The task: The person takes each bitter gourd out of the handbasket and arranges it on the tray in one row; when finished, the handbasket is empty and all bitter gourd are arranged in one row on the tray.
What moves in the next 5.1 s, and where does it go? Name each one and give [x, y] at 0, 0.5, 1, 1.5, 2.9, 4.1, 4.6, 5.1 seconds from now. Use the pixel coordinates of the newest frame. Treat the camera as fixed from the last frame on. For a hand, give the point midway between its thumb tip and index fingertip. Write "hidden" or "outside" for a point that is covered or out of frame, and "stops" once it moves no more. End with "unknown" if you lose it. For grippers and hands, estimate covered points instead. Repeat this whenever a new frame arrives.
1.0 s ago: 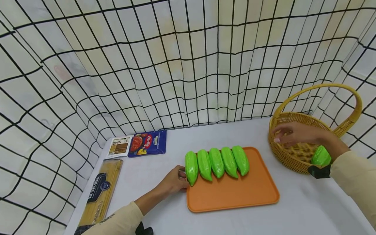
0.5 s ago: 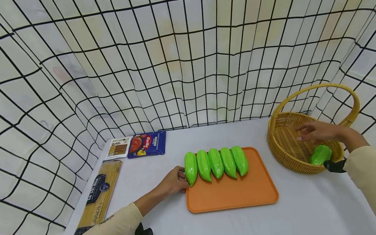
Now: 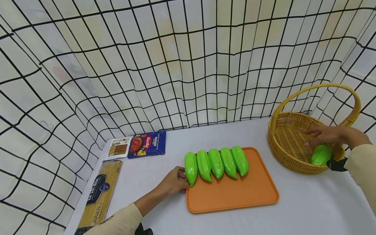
green bitter gourd: [321, 155] [315, 152] [302, 151] [299, 150] [298, 151] [303, 141] [305, 141] [305, 143]
right hand: [298, 137] [288, 134] [291, 134] [291, 139] [282, 142] [285, 128] stops

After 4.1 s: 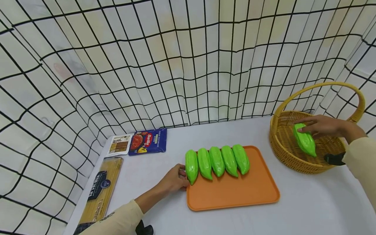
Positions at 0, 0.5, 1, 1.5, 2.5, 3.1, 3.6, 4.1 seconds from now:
green bitter gourd: [305, 140] [307, 140] [307, 142] [299, 145] [267, 147] [257, 151] [255, 155] [254, 156]
right hand: [287, 127] [289, 127] [287, 127] [281, 131] [251, 135] [240, 139] [239, 141] [239, 143]

